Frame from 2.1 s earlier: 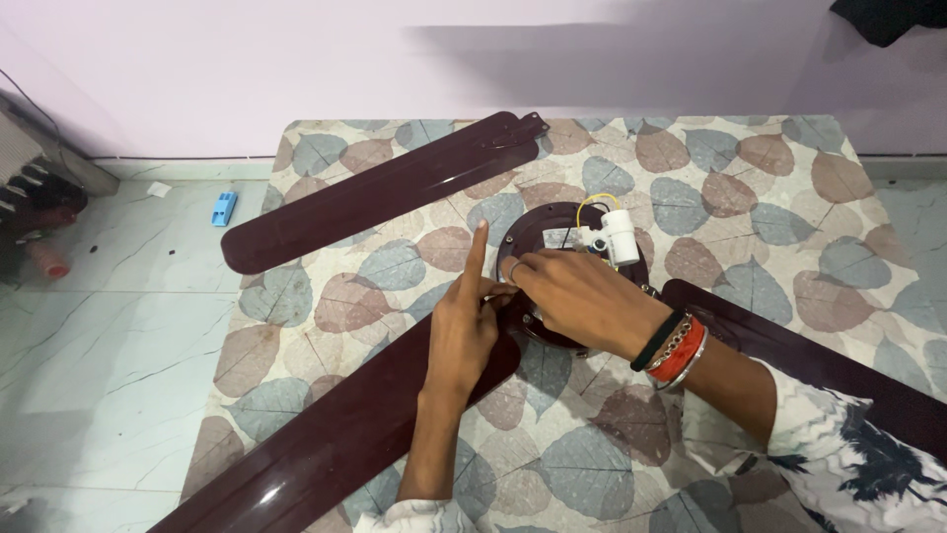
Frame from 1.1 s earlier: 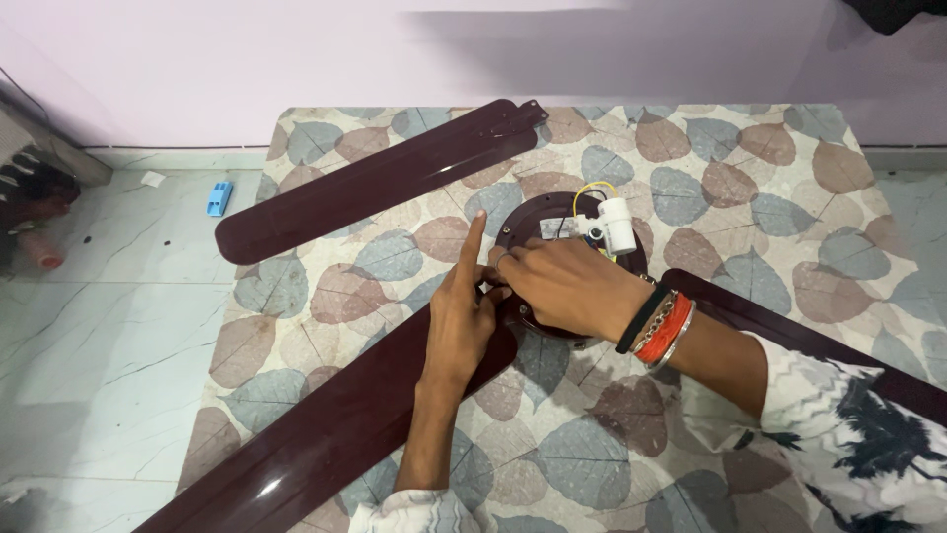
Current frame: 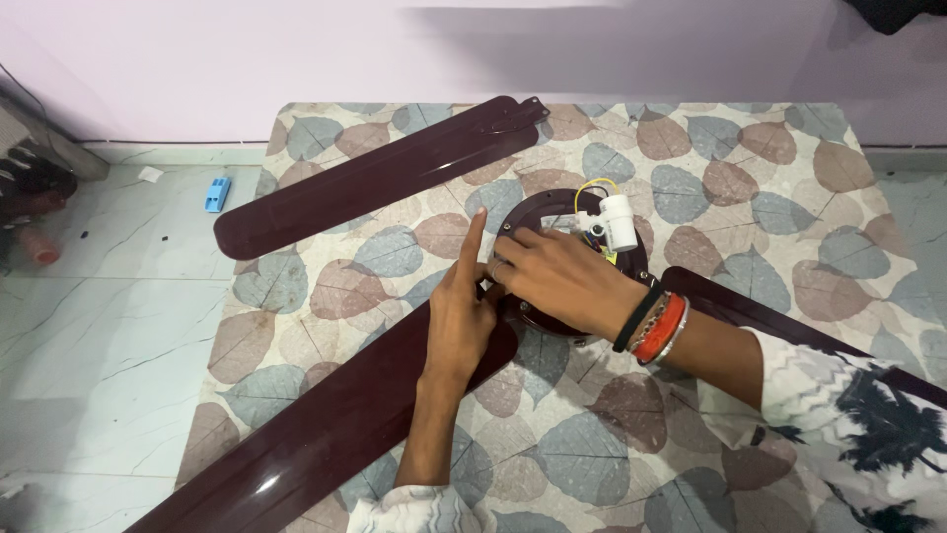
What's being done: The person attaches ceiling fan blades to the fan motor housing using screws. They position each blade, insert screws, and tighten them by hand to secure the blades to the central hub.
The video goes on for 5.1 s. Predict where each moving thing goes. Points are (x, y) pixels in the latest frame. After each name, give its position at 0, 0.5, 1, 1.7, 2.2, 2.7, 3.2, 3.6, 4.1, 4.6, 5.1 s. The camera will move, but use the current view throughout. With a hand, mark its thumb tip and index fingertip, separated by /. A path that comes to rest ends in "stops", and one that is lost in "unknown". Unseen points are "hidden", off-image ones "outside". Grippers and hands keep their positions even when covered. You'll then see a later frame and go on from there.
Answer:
left hand: (500, 290)/(476, 210) (489, 294)/(477, 210) (488, 295)/(487, 215) (481, 299)/(485, 212) (498, 292)/(487, 214) (486, 297)/(488, 213) (481, 288)/(488, 212) (484, 293)/(491, 215) (481, 296)/(491, 218) (479, 297)/(490, 216) (495, 292)/(488, 216)
right hand: (519, 283)/(502, 263) (520, 281)/(511, 269) (502, 287)/(511, 264) (517, 288)/(510, 277) (509, 269)/(534, 276) (514, 283)/(506, 269) (522, 281)/(522, 270) (517, 279)/(512, 271) (517, 282)/(519, 274) (514, 281)/(519, 271) (516, 292)/(526, 280)

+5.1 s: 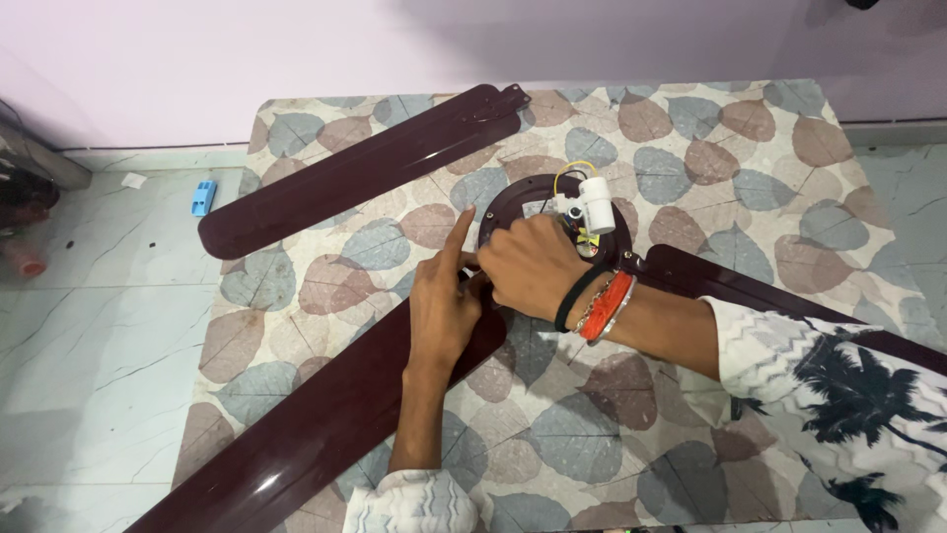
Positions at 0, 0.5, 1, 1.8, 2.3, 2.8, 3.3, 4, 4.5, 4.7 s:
small screwdriver: hidden hidden hidden hidden hidden hidden hidden (522, 275) (537, 259) (533, 260)
left hand: (480, 283)/(469, 207) (461, 286)/(457, 202) (467, 290)/(457, 202) (472, 281)/(458, 200) (465, 280)/(455, 202) (469, 278)/(455, 197) (472, 277)/(455, 203) (586, 352)/(593, 337) (575, 347)/(586, 332) (560, 340)/(574, 329)
right hand: (501, 282)/(510, 270) (499, 284)/(503, 270) (495, 273)/(502, 273) (494, 274)/(502, 271) (499, 275)/(513, 268) (504, 278)/(500, 262) (500, 269)/(507, 265) (539, 233)/(514, 218) (539, 216)/(526, 204) (539, 222)/(528, 207)

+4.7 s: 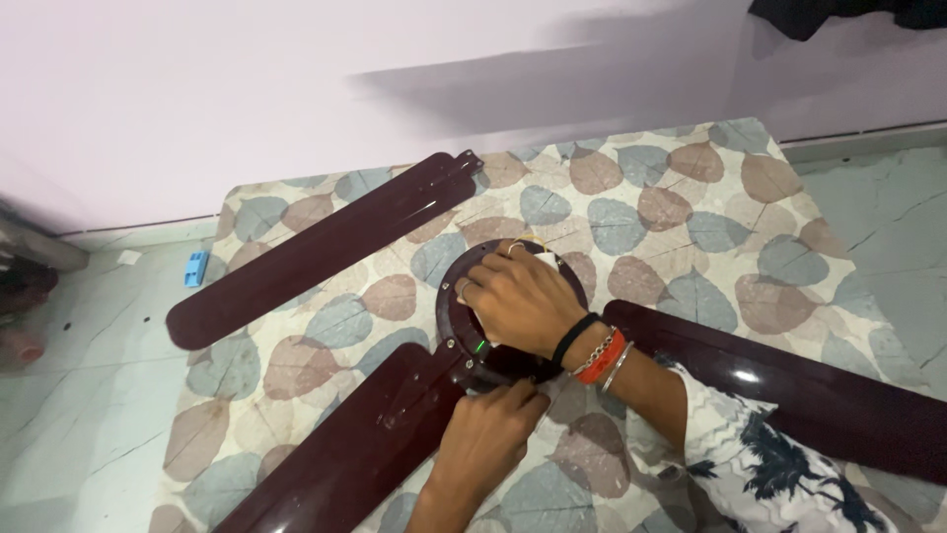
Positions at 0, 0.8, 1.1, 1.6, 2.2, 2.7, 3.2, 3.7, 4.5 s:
small screwdriver: (482, 342) (484, 347) (477, 343) hidden hidden hidden hidden (538, 229) (526, 206)
left hand: (521, 419)/(534, 406) (521, 424)/(528, 417) (513, 413)/(516, 407) (526, 417)/(526, 403) (541, 429)/(545, 412) (576, 411)/(579, 393) (577, 418)/(578, 395) (459, 328)/(477, 338) (417, 200)/(433, 191)
right hand: (484, 303)/(472, 289) (482, 309)/(476, 298) (475, 307)/(474, 299) (484, 309)/(474, 297) (482, 308)/(473, 295) (476, 306)/(473, 295) (477, 315)/(468, 299) (527, 223)/(521, 226) (515, 205)/(511, 216)

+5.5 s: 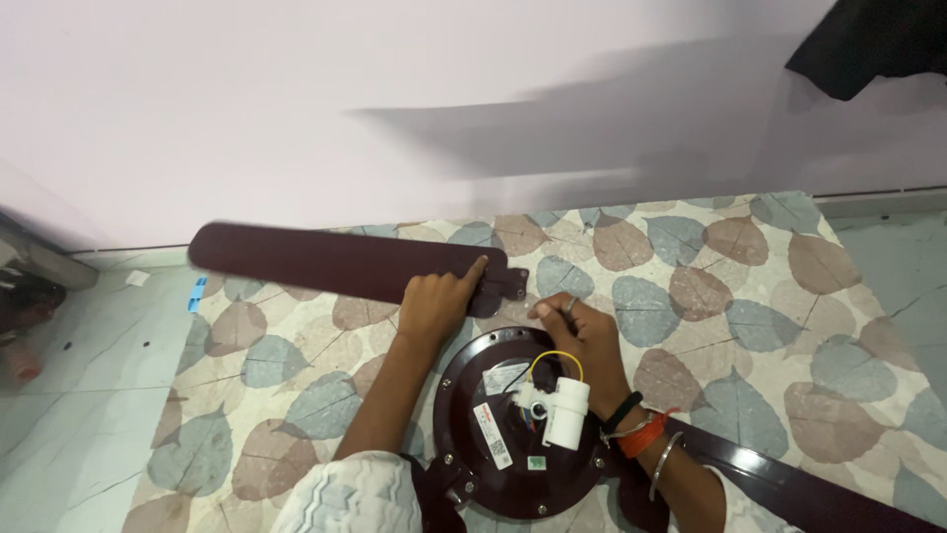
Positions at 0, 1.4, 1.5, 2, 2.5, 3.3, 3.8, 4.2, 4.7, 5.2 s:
maroon fan blade: (355, 265) (358, 236) (359, 242) (358, 257) (369, 252) (430, 231) (430, 231) (435, 228) (436, 232) (431, 235)
small screwdriver: (559, 314) (517, 273) (519, 274) (511, 279) (522, 283) (527, 294) (526, 293) (527, 290) (528, 297) (527, 298)
left hand: (457, 289)/(481, 256) (447, 283)/(447, 273) (439, 287)/(445, 264) (427, 285)/(424, 284) (421, 286)/(425, 284) (430, 270)/(418, 278) (417, 310)/(424, 277) (438, 281)/(467, 293) (464, 301)/(468, 298) (478, 316)/(476, 306)
right hand: (541, 307)/(533, 317) (506, 281)/(525, 285) (508, 280)/(529, 288) (501, 287)/(513, 300) (505, 299)/(519, 309) (507, 312)/(527, 317) stops

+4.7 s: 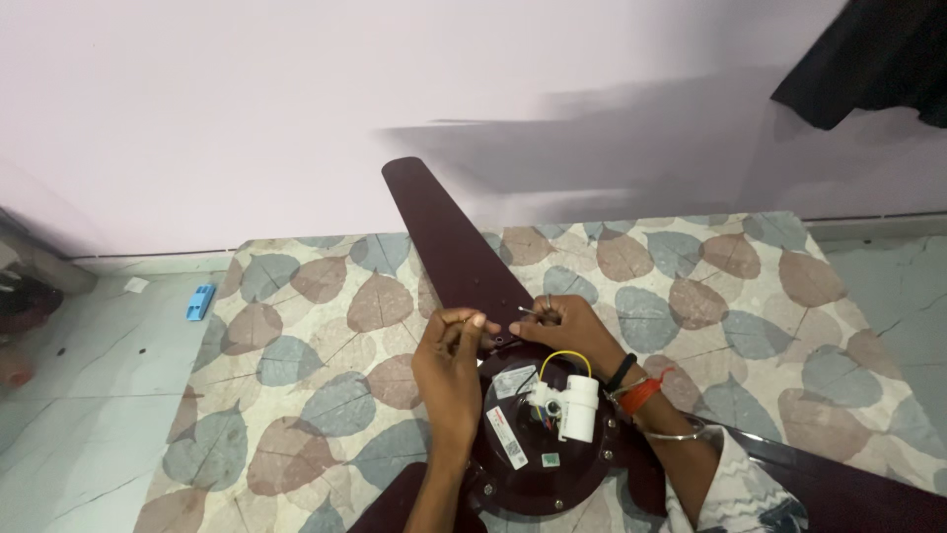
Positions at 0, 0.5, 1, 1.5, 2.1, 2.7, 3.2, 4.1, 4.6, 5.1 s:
maroon fan blade: (450, 250) (447, 252) (447, 252) (448, 254) (448, 251) (448, 249) (448, 249) (435, 241) (430, 241) (426, 245)
small metal screw: (484, 327) (493, 334) hidden hidden (499, 338) (500, 336) (499, 342) (493, 338) hidden hidden
left hand: (478, 316)/(481, 313) (491, 331)/(488, 322) (485, 352)/(495, 338) (473, 361)/(497, 338) (474, 352)/(494, 335) (468, 356)/(493, 338) (472, 358)/(493, 344) (481, 347)/(483, 337) (485, 346)/(471, 312) (476, 350)/(467, 297)
right hand: (515, 332)/(535, 338) (514, 331)/(536, 337) (514, 333)/(533, 339) (512, 332)/(535, 340) (519, 329)/(524, 333) (521, 329)/(528, 333) (521, 332)/(529, 336) (504, 323)/(511, 322) (489, 334)/(501, 332) (482, 339)/(495, 326)

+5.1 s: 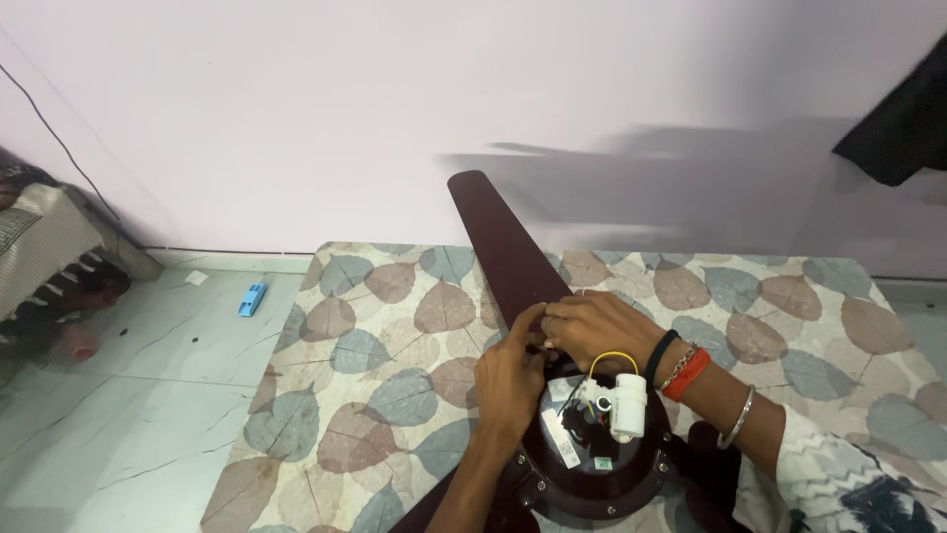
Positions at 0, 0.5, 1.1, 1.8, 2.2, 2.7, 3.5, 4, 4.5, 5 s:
left hand: (542, 355)/(539, 304) (552, 356)/(534, 308) (554, 363)/(528, 296) (551, 361)/(526, 296) (546, 355)/(529, 298) (543, 366)/(536, 297) (535, 366)/(535, 294) (544, 351)/(524, 291) (542, 348)/(521, 290) (547, 364)/(517, 291)
right hand: (551, 344)/(563, 334) (551, 337)/(552, 336) (542, 344)/(561, 339) (578, 340)/(576, 341) (564, 353)/(587, 345) (568, 351)/(563, 344) (579, 351)/(570, 338) (571, 353)/(578, 341) (574, 354)/(580, 348) (558, 356)/(556, 340)

